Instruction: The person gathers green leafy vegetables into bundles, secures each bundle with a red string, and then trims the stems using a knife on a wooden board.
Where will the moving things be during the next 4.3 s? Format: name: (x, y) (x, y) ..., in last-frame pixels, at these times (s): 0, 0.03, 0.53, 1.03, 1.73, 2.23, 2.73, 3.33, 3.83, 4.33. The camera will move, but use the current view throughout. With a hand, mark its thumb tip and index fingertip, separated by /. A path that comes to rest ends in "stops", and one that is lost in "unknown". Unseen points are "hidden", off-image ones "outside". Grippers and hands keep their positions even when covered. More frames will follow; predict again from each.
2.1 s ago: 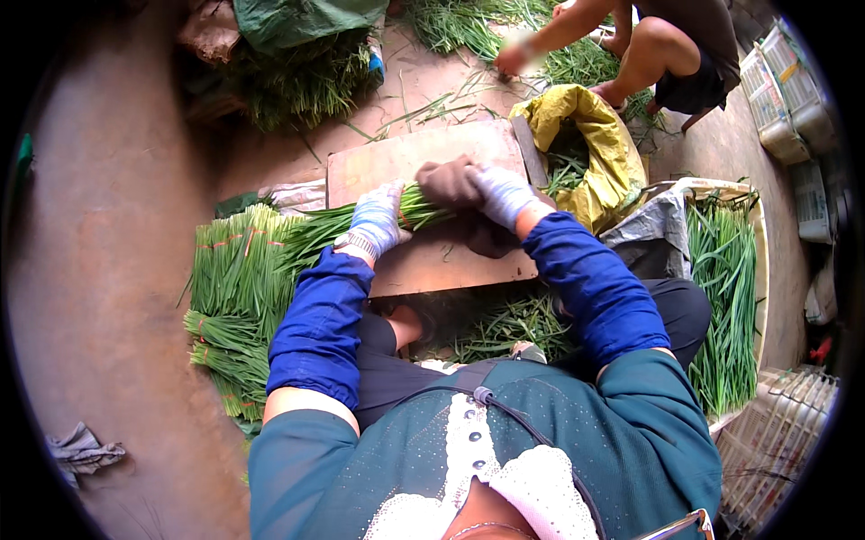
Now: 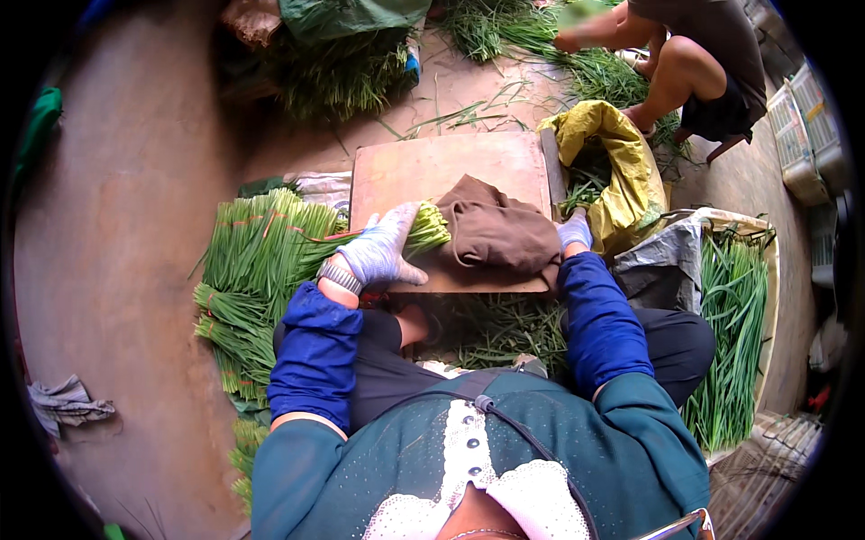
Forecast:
bundle of green chives tied with red string: (338, 251) (338, 250) (340, 251) (330, 262) (336, 269) (338, 268) (332, 268) (299, 267) (275, 291) (386, 329)
cleaver knife: (554, 173) (554, 171) (580, 146) (457, 231) (423, 233) (420, 223) (404, 214) (408, 172) (449, 240) hidden
left hand: (423, 276)/(415, 201) (423, 274)/(414, 199) (416, 243)/(398, 186) (410, 253)/(387, 209) (415, 248)/(398, 222) (413, 246)/(402, 227) (406, 251)/(391, 228) (306, 225)/(278, 192) (256, 247)/(236, 193) (355, 325)/(316, 213)
right hand: (553, 222)/(576, 212) (553, 221)/(575, 212) (577, 194)/(585, 174) (480, 267)/(489, 264) (451, 274)/(461, 266) (441, 254)/(454, 250) (427, 252)/(437, 244) (443, 202)/(447, 196) (497, 260)/(488, 250) (399, 357)/(407, 224)

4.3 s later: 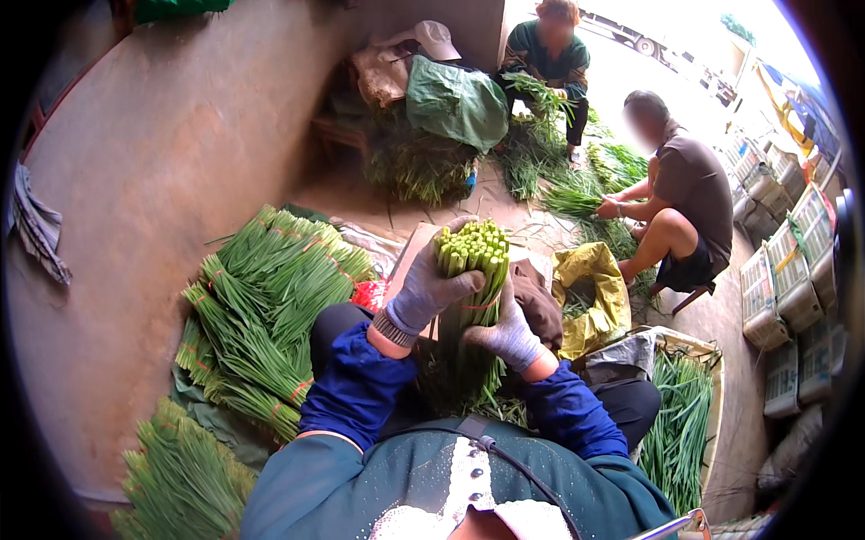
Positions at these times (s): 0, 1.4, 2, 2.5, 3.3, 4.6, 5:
bundle of green chives tied with red string: (470, 308) (219, 310) (215, 368) (210, 348) hidden hidden hidden
left hand: (483, 278)/(473, 220) (215, 312)/(216, 289) (204, 355)/(186, 357) (235, 348)/(218, 342) (502, 311)/(508, 292) (486, 305)/(486, 322) (505, 333)/(506, 347)
right hand: (461, 338)/(493, 260) (423, 278)/(416, 258) (549, 283)/(550, 279) (540, 296)/(540, 289) (528, 289)/(517, 298) (542, 337)/(545, 339) (511, 355)/(519, 358)

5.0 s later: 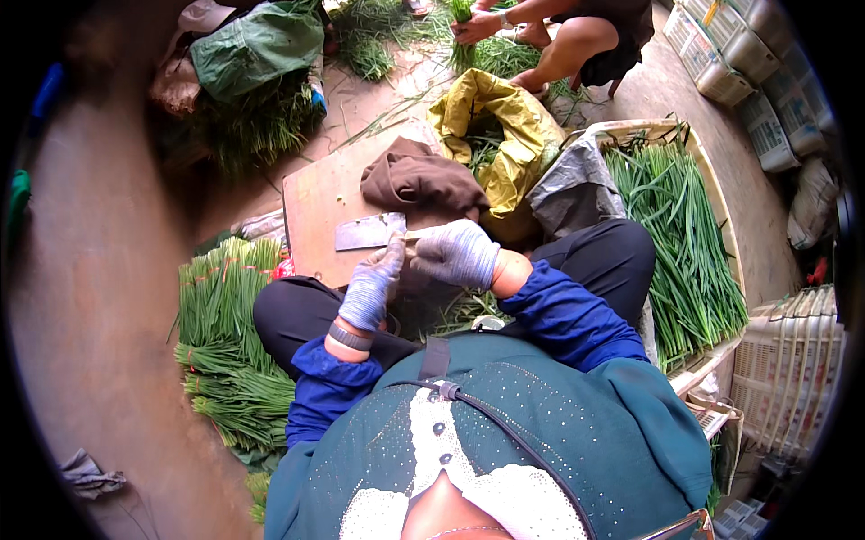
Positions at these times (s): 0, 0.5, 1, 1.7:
left hand: (399, 243)/(414, 252) (392, 233)/(419, 227) (354, 220)/(392, 210) (364, 220)/(404, 204)
right hand: (416, 265)/(431, 260) (409, 261)/(415, 256) (423, 232)/(426, 240) (418, 249)/(422, 254)

